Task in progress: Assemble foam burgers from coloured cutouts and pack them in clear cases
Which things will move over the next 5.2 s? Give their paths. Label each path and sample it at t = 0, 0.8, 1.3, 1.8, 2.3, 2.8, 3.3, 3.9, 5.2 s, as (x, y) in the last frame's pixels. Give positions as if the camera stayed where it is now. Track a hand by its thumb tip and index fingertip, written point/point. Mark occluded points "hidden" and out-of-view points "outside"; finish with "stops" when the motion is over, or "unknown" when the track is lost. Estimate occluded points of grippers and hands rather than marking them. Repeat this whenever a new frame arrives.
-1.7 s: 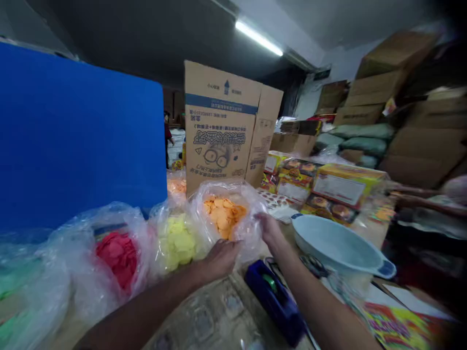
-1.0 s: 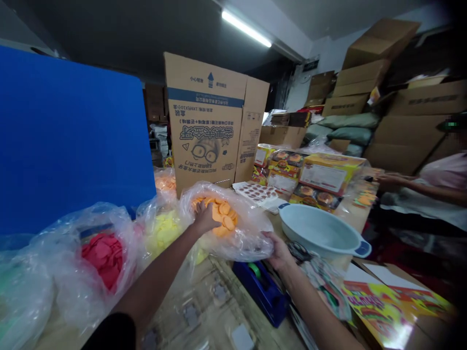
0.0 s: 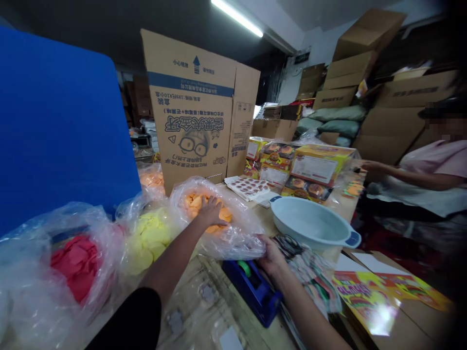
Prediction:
small stack of orange foam cutouts: hidden hidden (225, 229) (220, 260) (206, 333) outside outside outside hidden
orange foam bun disc: hidden hidden hidden hidden (207, 282) (238, 343) outside hidden outside
left hand: (226, 227)/(222, 205) (226, 233)/(228, 221) (225, 241)/(227, 232) unknown
right hand: (253, 237)/(253, 238) (253, 237)/(253, 237) (253, 238)/(253, 238) (266, 234)/(267, 229) (212, 290)/(221, 287) (244, 347)/(243, 317) outside/(239, 343) outside outside

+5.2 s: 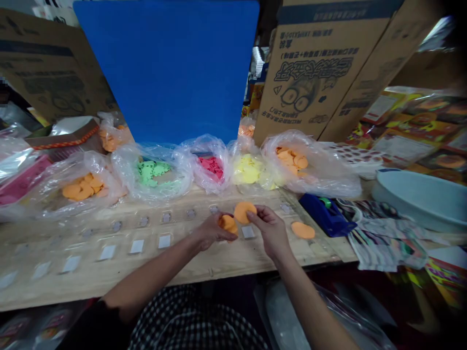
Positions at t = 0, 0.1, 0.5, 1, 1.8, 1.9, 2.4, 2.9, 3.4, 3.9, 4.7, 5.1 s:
small stack of orange foam cutouts: (228, 225) (219, 222) (207, 219) (212, 218) (207, 220) (207, 217) (186, 216) (182, 222) (174, 232) (161, 234) hidden hidden
orange foam bun disc: (245, 212) (251, 216) (248, 230) stops
orange foam bun disc: hidden hidden hidden hidden (223, 219) (224, 219) (221, 230) (220, 234) stops
orange foam bun disc: hidden hidden hidden hidden hidden hidden (188, 212) (185, 219) (195, 226) (191, 238) stops
left hand: (237, 238)/(234, 216) (228, 234)/(224, 214) (217, 229)/(213, 212) (215, 215)/(217, 214) (216, 231)/(213, 214) (214, 224)/(212, 214) (186, 212)/(186, 212) (182, 219)/(183, 219) (176, 226)/(182, 222) (162, 237)/(162, 221) (152, 238)/(160, 231) (150, 263)/(160, 254)
right hand: (249, 214)/(250, 209) (252, 216)/(254, 209) (250, 228)/(249, 224) (217, 229)/(218, 220) (225, 216)/(225, 218) (226, 216)/(226, 217) (221, 225)/(220, 221) (222, 227)/(221, 227) (197, 225)/(198, 222) (197, 234)/(196, 232) (168, 239)/(163, 242) (164, 258)/(164, 256)

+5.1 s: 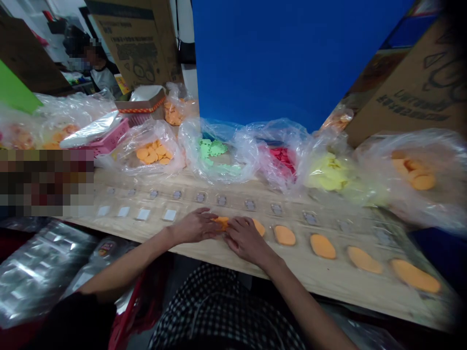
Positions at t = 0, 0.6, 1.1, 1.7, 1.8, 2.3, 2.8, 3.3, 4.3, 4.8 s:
clear plastic bag of orange cutouts: (416, 175) (416, 175) (428, 174) (428, 175) (422, 175) (412, 176) (415, 179) (414, 177) (441, 180) (438, 179)
large handful of orange foam cutouts: hidden hidden hidden hidden hidden hidden hidden (449, 192) (446, 169) (453, 159)
left hand: (215, 237)/(224, 232) (218, 231)/(231, 228) (337, 189)/(357, 183) (406, 188)/(415, 185) (422, 189)/(416, 186) (411, 201)/(459, 198) (438, 203)/outside (449, 199)/(465, 196) outside (441, 143)/(453, 147)
right hand: (227, 237)/(225, 235) (257, 223)/(254, 211) (418, 195)/(443, 182) (421, 196)/(416, 193) (417, 207)/(414, 200) (428, 215)/(425, 202) (433, 216)/(426, 203) (432, 216)/(425, 205) outside (460, 276)/(456, 265)

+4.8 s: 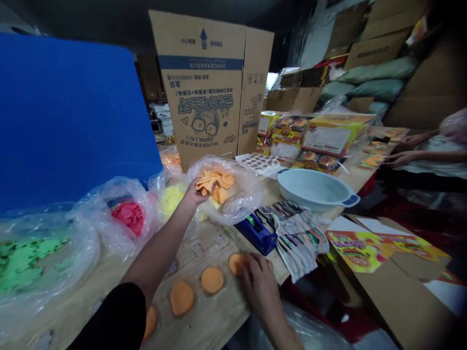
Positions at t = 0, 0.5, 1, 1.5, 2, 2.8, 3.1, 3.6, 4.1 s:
large handful of orange foam cutouts: (212, 184) (213, 187) (217, 190) (211, 192) (198, 208) (188, 237) (113, 308) hidden hidden
small bunch of orange foam cutouts: hidden hidden (230, 179) (233, 185) (244, 197) (231, 221) (222, 240) hidden hidden
left hand: (202, 178)/(208, 177) (205, 183)/(215, 183) (211, 187)/(220, 182) (204, 190)/(212, 184) (192, 202)/(200, 197) (180, 227)/(196, 221) (104, 291)/(131, 274) unknown
right hand: (245, 268)/(244, 256) (230, 182)/(227, 183) (235, 177)/(240, 172) (239, 179)/(241, 174) (247, 192)/(250, 189) (220, 202)/(218, 199) (110, 270)/(115, 264) unknown

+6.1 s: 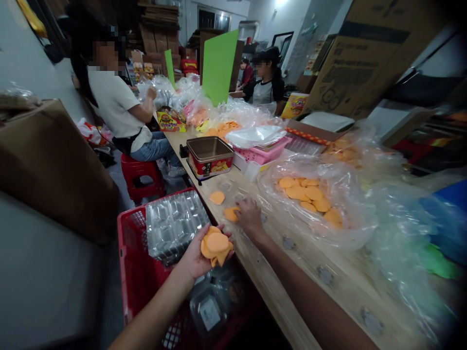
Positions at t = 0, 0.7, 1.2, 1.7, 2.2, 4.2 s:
large handful of orange foam cutouts: (216, 246) (232, 259) (229, 260) (241, 259) (253, 282) (323, 337)
orange foam bun disc: hidden (257, 230) (251, 231) (267, 238) stops
orange foam bun disc: hidden hidden hidden hidden (294, 250) (369, 324)
left hand: (212, 226)/(224, 226) (228, 236)/(241, 240) (225, 237)/(237, 239) (237, 239)/(253, 245) (245, 254)/(259, 261) (327, 318)/(339, 324)
right hand: (238, 210)/(235, 206) (261, 226)/(255, 226) (251, 237)/(250, 240) (238, 279)/(238, 259) (292, 251)/(286, 253) outside

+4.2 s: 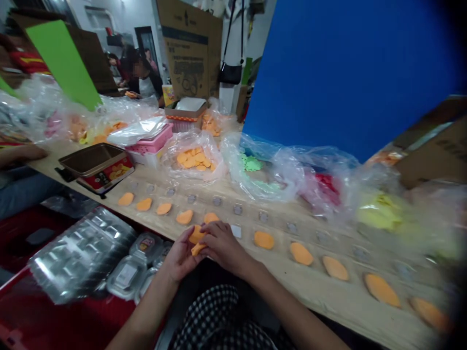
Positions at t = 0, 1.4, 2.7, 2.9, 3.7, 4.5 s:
large handful of orange foam cutouts: (197, 240) (223, 206) (276, 217) (346, 224) hidden hidden
left hand: (197, 229)/(205, 228) (241, 218)/(232, 205) (288, 223)/(286, 216) (363, 227)/(356, 223) outside (398, 217)/(407, 200)
right hand: (200, 251)/(197, 247) (244, 216)/(243, 213) outside outside unknown

